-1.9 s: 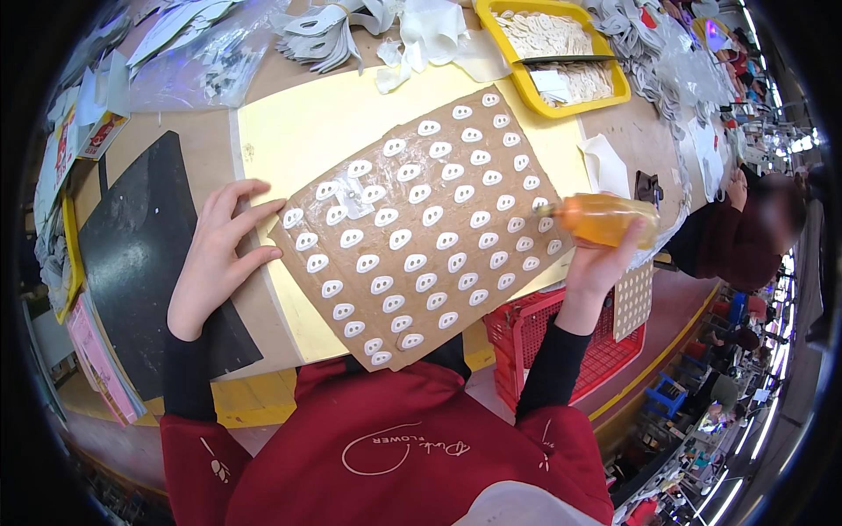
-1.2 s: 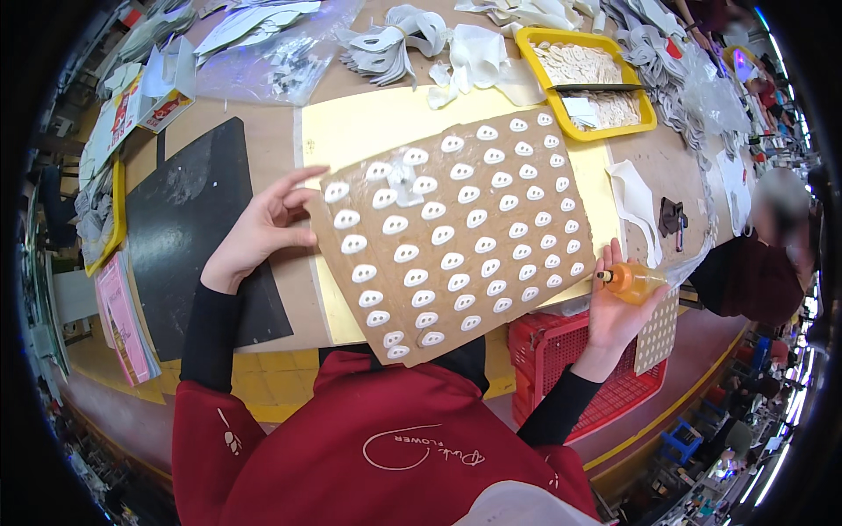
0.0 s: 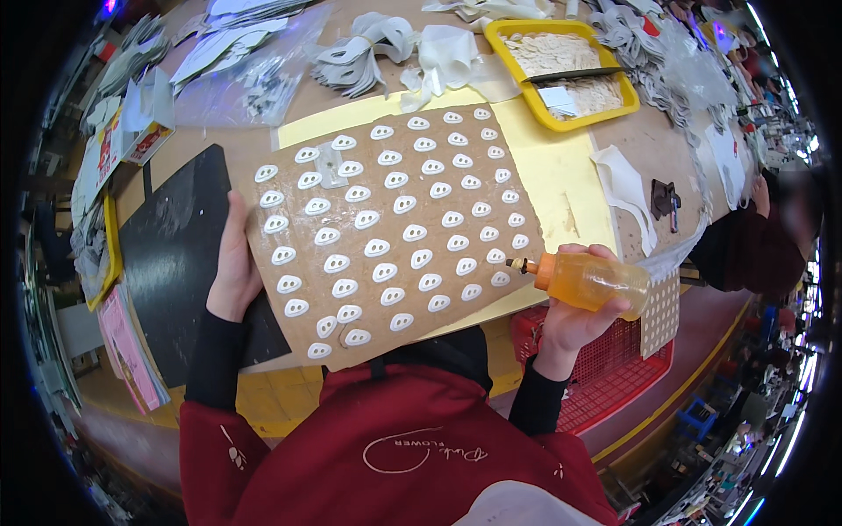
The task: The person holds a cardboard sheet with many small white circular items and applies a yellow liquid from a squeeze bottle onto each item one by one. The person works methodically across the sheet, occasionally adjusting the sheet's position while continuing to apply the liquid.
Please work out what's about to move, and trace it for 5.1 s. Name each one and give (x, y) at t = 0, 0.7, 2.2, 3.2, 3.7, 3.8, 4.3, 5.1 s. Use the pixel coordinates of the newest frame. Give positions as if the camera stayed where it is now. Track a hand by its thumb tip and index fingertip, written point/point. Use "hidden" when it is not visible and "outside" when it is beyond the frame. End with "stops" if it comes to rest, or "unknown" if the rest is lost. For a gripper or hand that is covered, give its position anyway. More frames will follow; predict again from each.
cardboard sheet with white pieces: (392, 221) (409, 225) stops
squeeze bottle of yellow liquid: (589, 283) (611, 301) (402, 325) (579, 295) (604, 290) (604, 291) (605, 297) (609, 298)
left hand: (233, 191)/(285, 183) (326, 281)/(316, 269) (325, 332)/(326, 325) (303, 342)/(317, 335) (310, 343)/(319, 343) (294, 340)/(302, 337) (332, 312)/(331, 312) (316, 301)/(306, 286)
right hand: (632, 305)/(596, 244) (651, 318)/(617, 268) (372, 345)/(395, 287) (630, 308)/(583, 258) (646, 304)/(608, 259) (646, 306)/(609, 262) (646, 311)/(610, 268) (649, 314)/(612, 269)

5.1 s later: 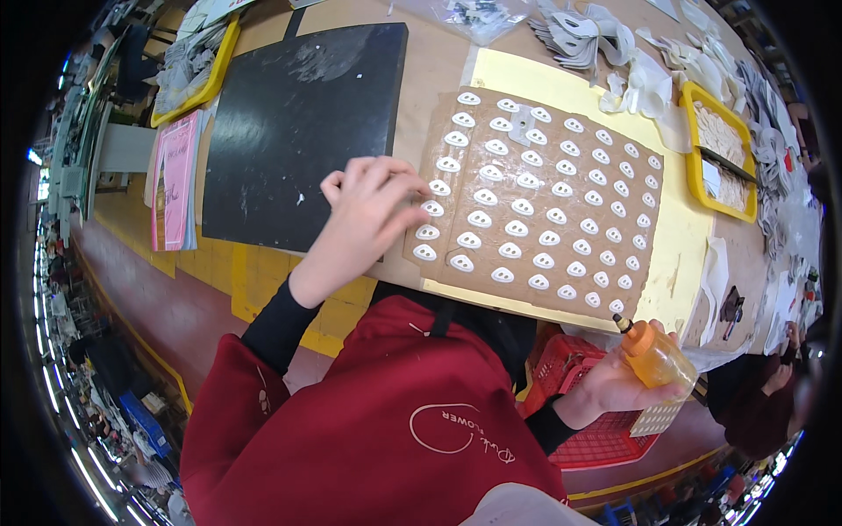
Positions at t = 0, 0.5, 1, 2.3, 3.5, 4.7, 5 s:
cardboard sheet with white pieces: (537, 195) (537, 195) (537, 201) (532, 208) (528, 215) (523, 207) (523, 208)
squeeze bottle of yellow liquid: (657, 359) (643, 369) (638, 359) (660, 308) (661, 324) (671, 311) (669, 312)
small white two-hole piece: (426, 233) (426, 233) (408, 252) (396, 279) (397, 283) (396, 275) (397, 273)
left hand: (419, 217)/(416, 198) (453, 158)/(442, 117) (410, 90)/(435, 91) (360, 174)/(396, 140) (350, 196)/(380, 152) (355, 180)/(386, 150) (356, 179)/(390, 153)
right hand: (679, 392)/(670, 336) (678, 380)/(651, 344) (669, 367)/(646, 333) (675, 327)/(677, 289) (646, 328)/(684, 292) (668, 305)/(690, 290) (687, 333)/(683, 286)

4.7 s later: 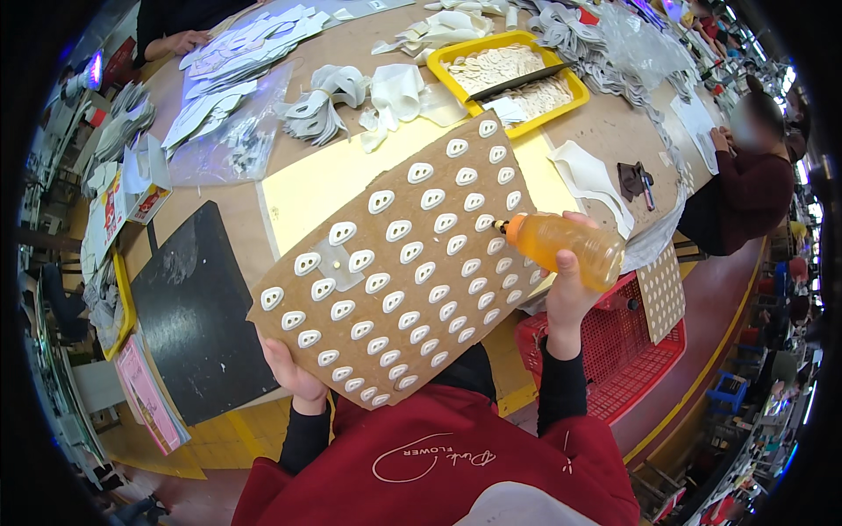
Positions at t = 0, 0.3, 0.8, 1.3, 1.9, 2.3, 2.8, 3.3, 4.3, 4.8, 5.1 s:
squeeze bottle of yellow liquid: (564, 249) (566, 250) (570, 237) (557, 252) (548, 248) (561, 232) (553, 228) (558, 236) (561, 228) (556, 234) (547, 231)
right hand: (552, 249)/(571, 216) (592, 252)/(565, 217) (594, 241)/(574, 206) (573, 262)/(563, 212) (521, 261)/(553, 199) (540, 229)/(570, 194) (529, 230)/(559, 190) (541, 236)/(567, 201) (575, 237)/(570, 191) (562, 248)/(569, 193) (529, 244)/(560, 183)

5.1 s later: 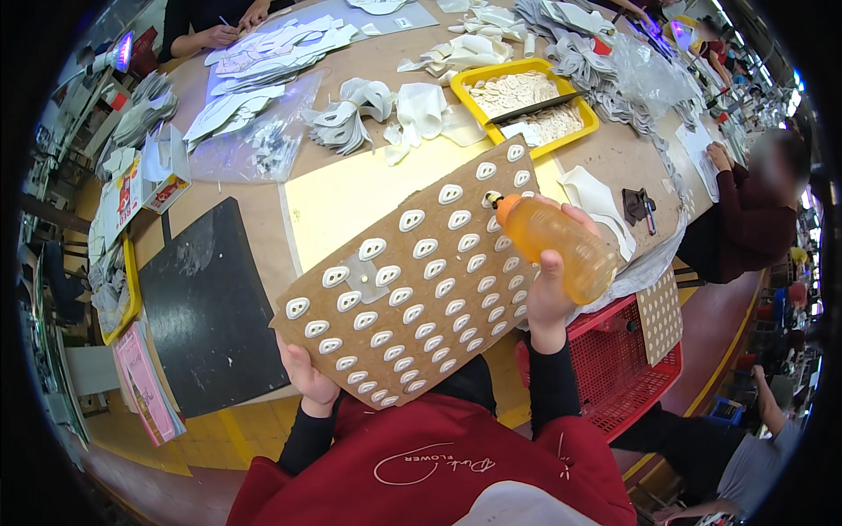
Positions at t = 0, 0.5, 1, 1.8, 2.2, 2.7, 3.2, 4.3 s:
squeeze bottle of yellow liquid: (556, 245) (563, 223) (567, 234) (563, 223) (585, 210) (566, 219) (555, 207) (560, 186)
right hand: (541, 254)/(569, 202) (546, 213)/(573, 185) (550, 227)/(574, 201) (554, 213)/(571, 190) (594, 206)/(595, 179) (565, 221)/(575, 182) (528, 200)/(560, 168) (537, 177)/(563, 155)

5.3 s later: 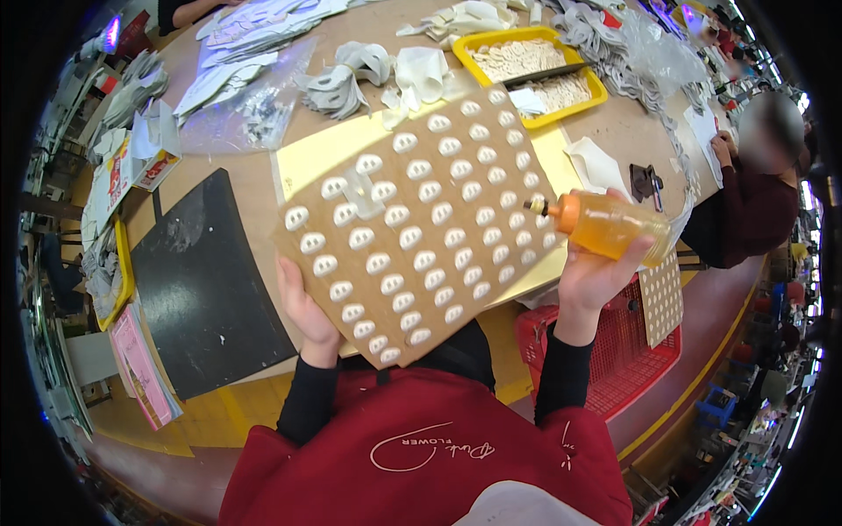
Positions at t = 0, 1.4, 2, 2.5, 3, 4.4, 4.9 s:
squeeze bottle of yellow liquid: (612, 227) (552, 308) (550, 300) (556, 294) (563, 293) (556, 290) (546, 295)
left hand: (281, 260)/(304, 227) (270, 258)/(293, 230) (271, 262)/(291, 232) stops
right hand: (652, 239)/(607, 189) (537, 323)/(556, 275) (521, 308)/(554, 265) (534, 303)/(557, 261) (546, 301)/(570, 261) (553, 301)/(562, 261) (528, 315)/(551, 260)

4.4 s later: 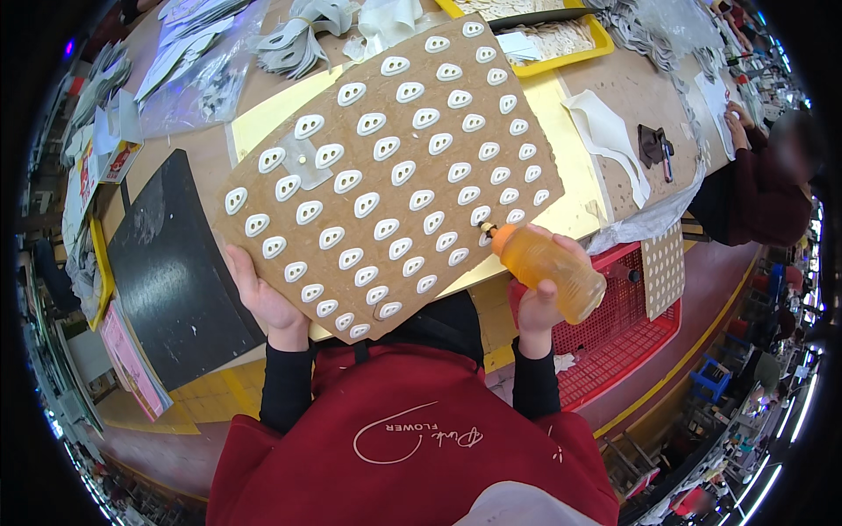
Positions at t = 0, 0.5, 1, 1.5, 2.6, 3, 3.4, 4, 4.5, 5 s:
squeeze bottle of yellow liquid: (549, 270) (536, 277) (534, 267) (545, 254) (561, 245) (572, 234) (555, 235) (534, 253) (539, 235) (543, 231)
right hand: (544, 286)/(557, 234) (513, 302)/(543, 233) (500, 285)/(544, 223) (515, 263)/(553, 213) (550, 248)/(575, 210) (590, 244)/(579, 202) (561, 244)/(564, 199) (511, 273)/(545, 207) (498, 243)/(544, 186) (511, 231)/(551, 185)

